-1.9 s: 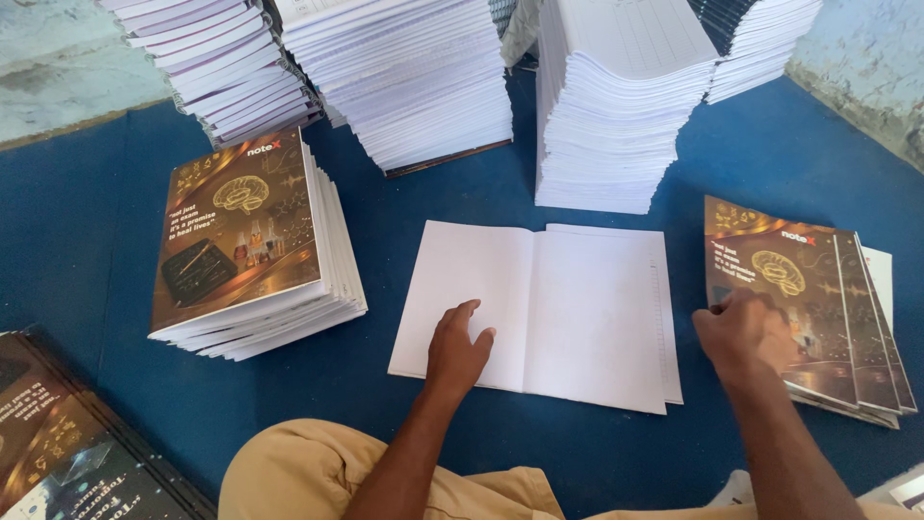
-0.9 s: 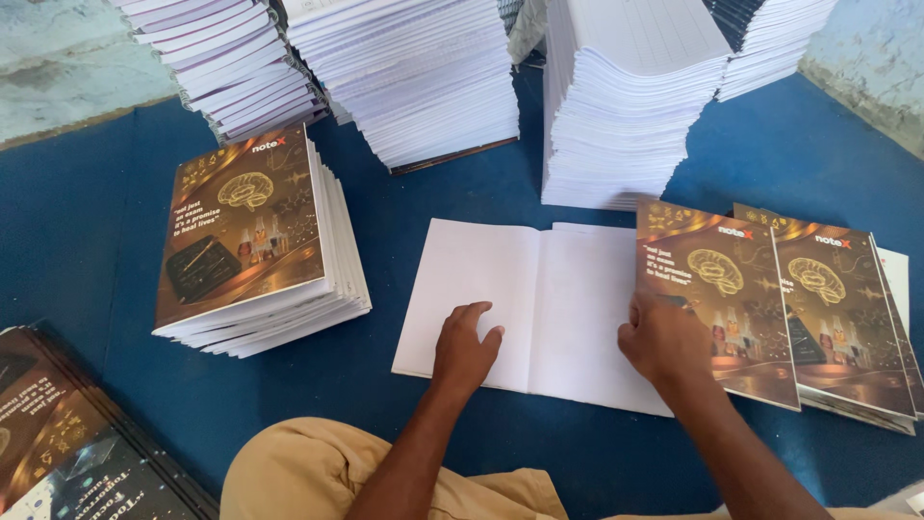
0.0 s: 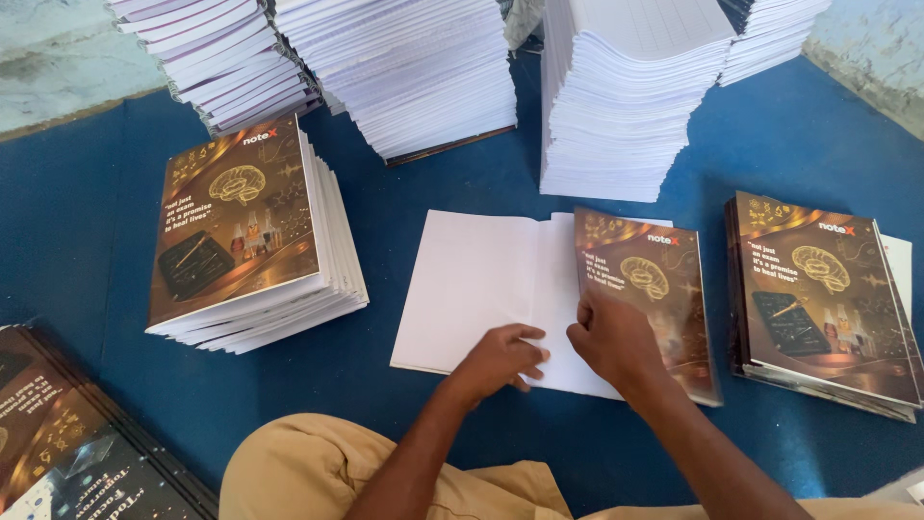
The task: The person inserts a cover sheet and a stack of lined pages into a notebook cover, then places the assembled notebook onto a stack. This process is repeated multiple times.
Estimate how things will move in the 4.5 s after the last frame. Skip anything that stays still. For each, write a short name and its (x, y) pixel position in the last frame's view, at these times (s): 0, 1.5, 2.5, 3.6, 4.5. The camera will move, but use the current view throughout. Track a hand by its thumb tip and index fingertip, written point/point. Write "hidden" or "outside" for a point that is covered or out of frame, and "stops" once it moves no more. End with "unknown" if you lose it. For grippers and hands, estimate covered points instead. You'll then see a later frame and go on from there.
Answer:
brown noteX notebook cover: (644, 305) (618, 308) (623, 300) (607, 280) (576, 299)
left hand: (546, 354)/(543, 336) (541, 348)/(544, 329) (564, 380)/(539, 317) (557, 382)/(538, 334) (551, 373)/(544, 370)
right hand: (577, 326)/(589, 323) (655, 304)/(685, 305) (657, 293)/(689, 276) (621, 339)/(631, 301) (546, 351)/(596, 309)

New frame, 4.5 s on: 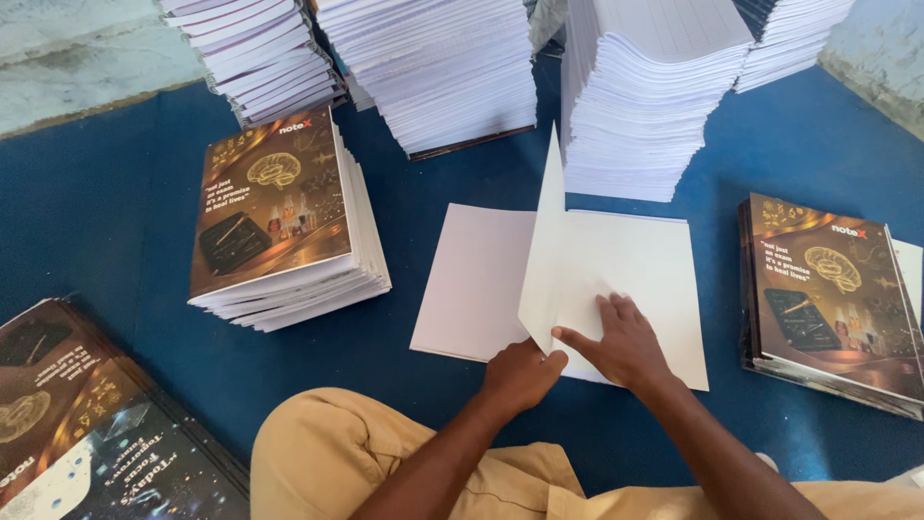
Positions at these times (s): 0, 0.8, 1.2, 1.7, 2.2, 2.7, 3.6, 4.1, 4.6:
brown noteX notebook cover: (585, 286) (566, 291) (566, 297) (567, 296) (567, 295) (569, 294) (579, 285) stops
bundle of white lined pages: (671, 20) (671, 20) (671, 20) (671, 20) (671, 20) (671, 20) (671, 20) (671, 20) outside
left hand: (559, 356)/(552, 354) (561, 364)/(558, 342) (574, 387)/(560, 344) (570, 385)/(561, 347) (571, 380)/(560, 348) (570, 367)/(564, 352) (587, 59)/(580, 66) (607, 41)/(587, 44) (609, 22)/(593, 22)
right hand: (555, 336)/(604, 299) (563, 349)/(604, 297) (564, 352)/(601, 298) (570, 350)/(602, 298) (570, 371)/(602, 296) (568, 370)/(602, 297) (553, 375)/(598, 302) stops

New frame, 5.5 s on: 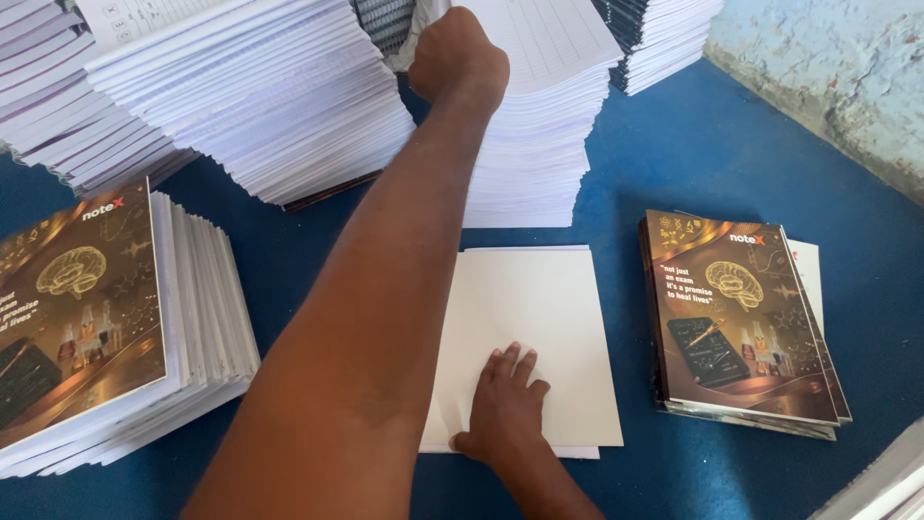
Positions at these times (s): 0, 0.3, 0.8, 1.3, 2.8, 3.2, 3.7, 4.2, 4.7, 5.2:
brown noteX notebook cover: (484, 344) (484, 344) (484, 344) (484, 344) (484, 344) (484, 344) (484, 344) (484, 344) (429, 360) (430, 361)
bundle of white lined pages: (534, 29) (524, 39) (509, 52) (496, 89) (498, 283) (505, 323) (514, 331) (532, 322) (539, 332) (540, 335)
left hand: (483, 55)/(472, 54) (473, 50)/(453, 54) (450, 126)/(447, 121) (446, 173)/(455, 167) (445, 377)/(452, 355) (455, 402)/(459, 383) (467, 406)/(470, 389) (378, 384)/(359, 368) (380, 403)/(309, 383) (375, 403)/(310, 386)
right hand: (460, 450)/(503, 354) (459, 448)/(502, 352) (459, 447)/(502, 351) (457, 447)/(500, 351) (529, 347)/(535, 330) (554, 329)/(546, 329) (549, 359)/(555, 332) (566, 355)/(570, 331) (575, 365)/(583, 340) (572, 365)/(579, 341)

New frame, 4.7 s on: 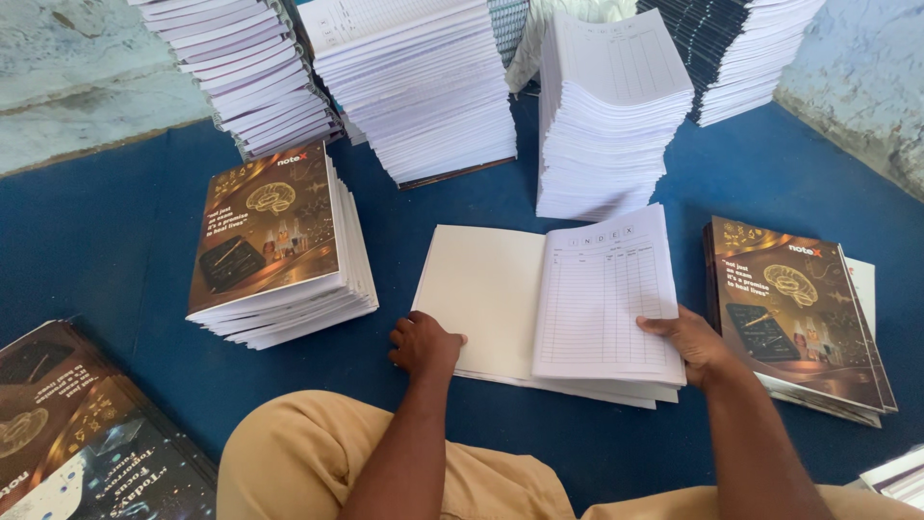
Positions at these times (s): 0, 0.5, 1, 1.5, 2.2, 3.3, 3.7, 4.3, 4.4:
brown noteX notebook cover: (513, 306) (513, 308) (513, 308) (511, 306) (504, 296) (508, 272) (521, 269) (539, 272) (545, 272)
left hand: (466, 340)/(409, 317) (461, 340)/(409, 320) (457, 335)/(410, 320) (441, 319)/(407, 316) (434, 301)/(411, 297) (504, 286)/(510, 294) (521, 283)/(524, 288) (519, 292)/(535, 308) (519, 295)/(537, 311)
right hand: (640, 320)/(646, 307) (637, 321)/(642, 309) (634, 322)/(640, 311) (631, 325)/(636, 312) (632, 321)/(637, 310) (627, 320)/(633, 308) (624, 320)/(631, 308) (624, 325)/(630, 316) (624, 323)/(629, 316)

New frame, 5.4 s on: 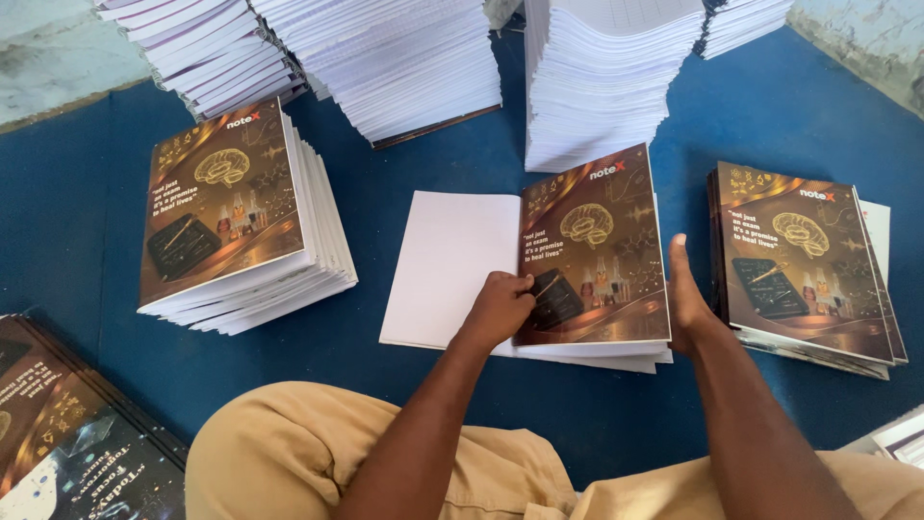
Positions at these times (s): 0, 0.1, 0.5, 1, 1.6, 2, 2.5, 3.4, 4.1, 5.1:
brown noteX notebook cover: (592, 253) (593, 253) (588, 255) (587, 258) (580, 260) (581, 262) (578, 268) (563, 249) (556, 253) (488, 190)
left hand: (531, 293)/(531, 283) (531, 296)/(530, 282) (525, 281)/(523, 283) (529, 276)/(529, 281) (526, 275)/(532, 278) (527, 274)/(531, 277) (527, 278)/(532, 279) (514, 267)/(519, 264) (511, 265)/(515, 264) (488, 264)/(502, 270)
right hand: (682, 238)/(636, 265) (680, 239)/(634, 266) (629, 297)/(620, 302) (610, 313)/(609, 298) (635, 270)/(621, 276) (665, 249)/(644, 264) (617, 279)/(623, 283) (614, 294)/(609, 295) (611, 303)/(606, 302) (553, 255)/(550, 244)

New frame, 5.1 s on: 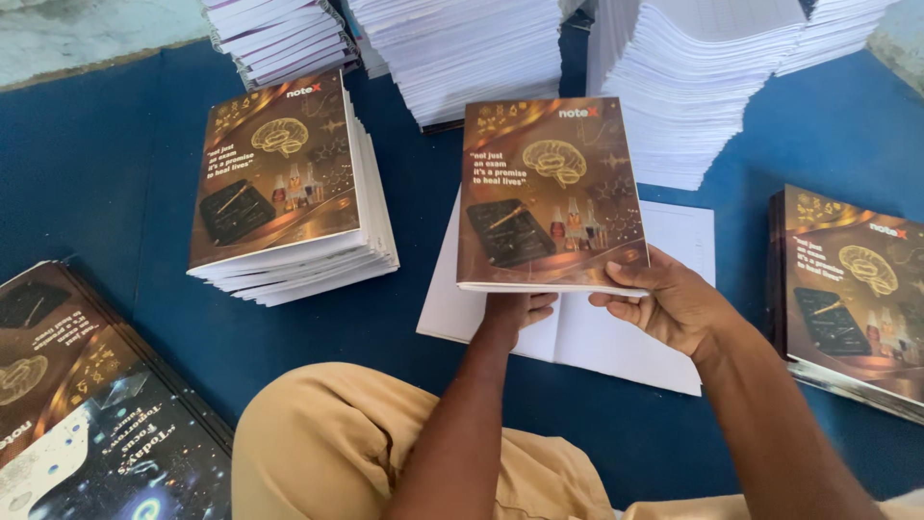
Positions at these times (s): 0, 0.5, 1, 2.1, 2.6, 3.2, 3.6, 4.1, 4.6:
brown noteX notebook cover: (550, 191) (457, 141) (347, 114) (268, 156) (268, 166) (259, 162) stops
right hand: (610, 265)/(604, 253) (523, 210)/(519, 198) (414, 169)/(412, 162) (319, 204)/(319, 197) (327, 234)/(363, 215) (392, 186)/(435, 192) (493, 229)/(518, 231) (553, 295)/(571, 285) (599, 321)/(612, 310)

